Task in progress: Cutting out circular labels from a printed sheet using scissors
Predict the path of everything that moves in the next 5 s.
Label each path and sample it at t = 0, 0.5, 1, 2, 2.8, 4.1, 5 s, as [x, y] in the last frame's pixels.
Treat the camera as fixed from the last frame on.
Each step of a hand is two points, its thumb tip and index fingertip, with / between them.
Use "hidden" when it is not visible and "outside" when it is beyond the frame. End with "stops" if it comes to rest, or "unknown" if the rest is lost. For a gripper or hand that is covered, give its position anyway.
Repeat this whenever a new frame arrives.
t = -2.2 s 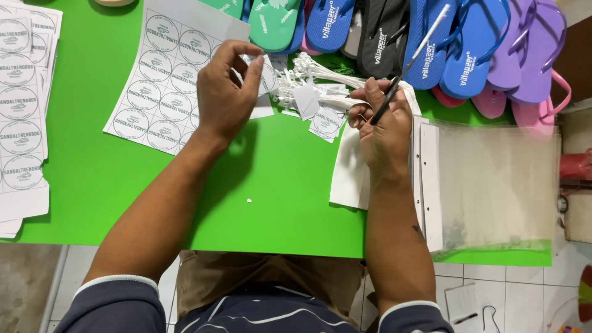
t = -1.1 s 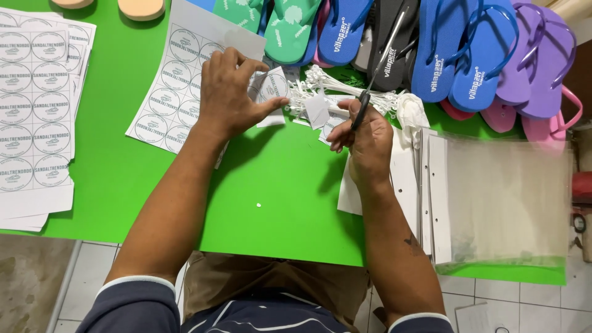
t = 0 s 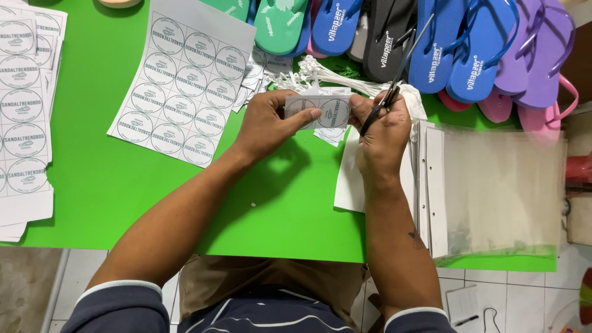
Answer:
black-handled scissors: [398, 81] [413, 107] [403, 106] [313, 88] [387, 89] [348, 97] [306, 113]
printed paper label piece: [317, 111] [314, 99] [310, 103] [335, 135] [310, 82] [290, 58] [297, 66]
left hand: [318, 113]/[310, 114] [310, 95]/[303, 101] [309, 96]/[300, 106] [335, 133]/[335, 137] [303, 83]/[295, 99] [280, 69]/[277, 77] [290, 76]/[285, 84]
right hand: [353, 94]/[374, 97] [388, 87]/[375, 90] [339, 99]/[356, 92] [297, 145]/[298, 145] [354, 94]/[346, 97] [338, 119]/[311, 125] [299, 146]/[298, 164]

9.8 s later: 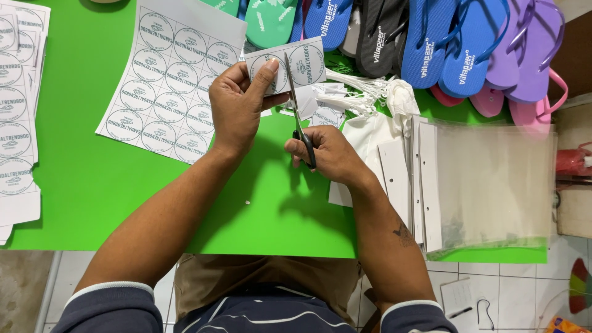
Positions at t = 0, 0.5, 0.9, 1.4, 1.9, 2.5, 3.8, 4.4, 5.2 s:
black-handled scissors: [296, 110] [296, 110] [296, 110] [292, 111] [293, 111] [294, 111] [307, 110] [373, 91] [389, 102]
printed paper label piece: [286, 66] [285, 65] [285, 66] [280, 69] [283, 72] [282, 72] [293, 96] [288, 97] [312, 106]
square printed paper label: hidden hidden hidden hidden hidden hidden [265, 82] [283, 216] [283, 216]
left hand: [273, 65]/[275, 72] [273, 65]/[275, 74] [273, 65]/[275, 72] [269, 60]/[271, 68] [273, 63]/[274, 71] [272, 63]/[270, 78] [273, 68]/[273, 73] [295, 97]/[267, 104] [302, 99]/[304, 98]
right hand: [284, 142]/[297, 161] [285, 143]/[298, 161] [284, 143]/[299, 161] [283, 146]/[302, 165] [284, 145]/[297, 165] [283, 146]/[297, 164] [296, 134]/[301, 160] [358, 87]/[338, 112] [320, 100]/[352, 87]

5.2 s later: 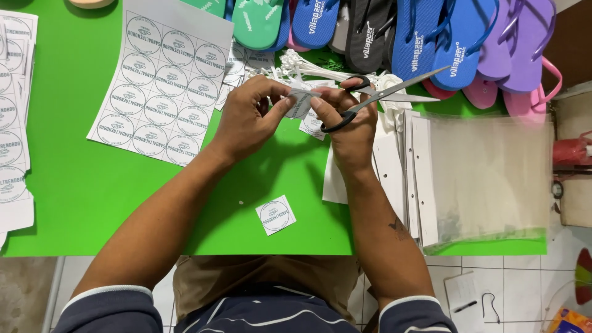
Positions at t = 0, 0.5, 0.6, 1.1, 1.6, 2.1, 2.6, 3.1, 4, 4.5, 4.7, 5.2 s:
black-handled scissors: [377, 96] [361, 81] [361, 84] [370, 86] [369, 88] [366, 89] [324, 93] [295, 108] [289, 110] stops
printed paper label piece: [301, 104] [296, 93] [298, 90] [300, 91] [299, 91] [296, 93] [265, 68] [261, 64] [263, 68] stops
left hand: [290, 96]/[292, 96] [280, 73]/[282, 83] [297, 93]/[287, 94] [241, 64]/[287, 95] [291, 83]/[291, 93] [298, 97]/[293, 101] [273, 71]/[255, 92] [268, 68]/[249, 89] [273, 72]/[267, 81] [274, 73]/[252, 92] stops
right hand: [309, 97]/[340, 83] [309, 102]/[332, 93] [311, 100]/[334, 91] [319, 99]/[344, 93] [318, 96]/[341, 89] [316, 97]/[339, 89] [302, 117]/[290, 116] [280, 134]/[285, 154] [278, 140]/[286, 159] stops

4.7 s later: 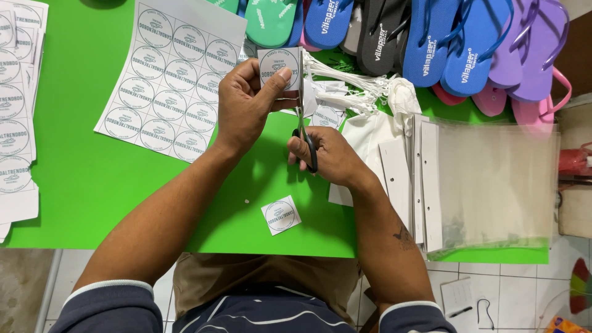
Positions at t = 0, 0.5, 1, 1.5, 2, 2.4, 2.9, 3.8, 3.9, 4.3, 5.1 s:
printed paper label piece: [279, 68] [278, 69] [277, 68] [277, 68] [276, 68] [275, 67] [274, 67] [265, 74] stops
left hand: [288, 74]/[268, 90] [288, 73]/[266, 90] [287, 73]/[270, 88] [286, 73]/[271, 85] [285, 72]/[262, 90] [283, 72]/[278, 78] [282, 71]/[279, 75] [275, 64]/[273, 68] [274, 64]/[274, 66] [277, 65]/[276, 69] [278, 67]/[277, 70]
right hand: [288, 139]/[295, 160] [289, 139]/[296, 160] [286, 138]/[295, 160] [286, 138]/[296, 161] [285, 138]/[296, 163] [284, 138]/[296, 163] [283, 140]/[297, 163] [277, 145]/[295, 165] stops

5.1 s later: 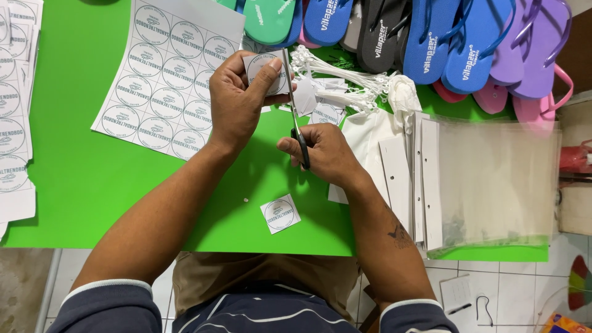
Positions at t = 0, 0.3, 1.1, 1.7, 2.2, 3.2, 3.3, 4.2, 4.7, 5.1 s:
black-handled scissors: [293, 109] [295, 108] [384, 91] [360, 84] [346, 90] [302, 113] [301, 113] [300, 112] stops
printed paper label piece: [266, 73] [268, 74] [298, 97] [310, 93] [283, 71] [279, 67] stops
left hand: [277, 64]/[276, 66] [279, 66]/[276, 69] [305, 105]/[304, 89] [279, 59]/[286, 66] [291, 75]/[281, 85] [282, 69]/[254, 85] stops
right hand: [277, 142]/[298, 162] [278, 139]/[296, 160] [319, 100]/[343, 92] [318, 103]/[343, 95] [318, 103]/[307, 114] [292, 141]/[291, 166] [291, 141]/[291, 166] [290, 142]/[293, 167] stops

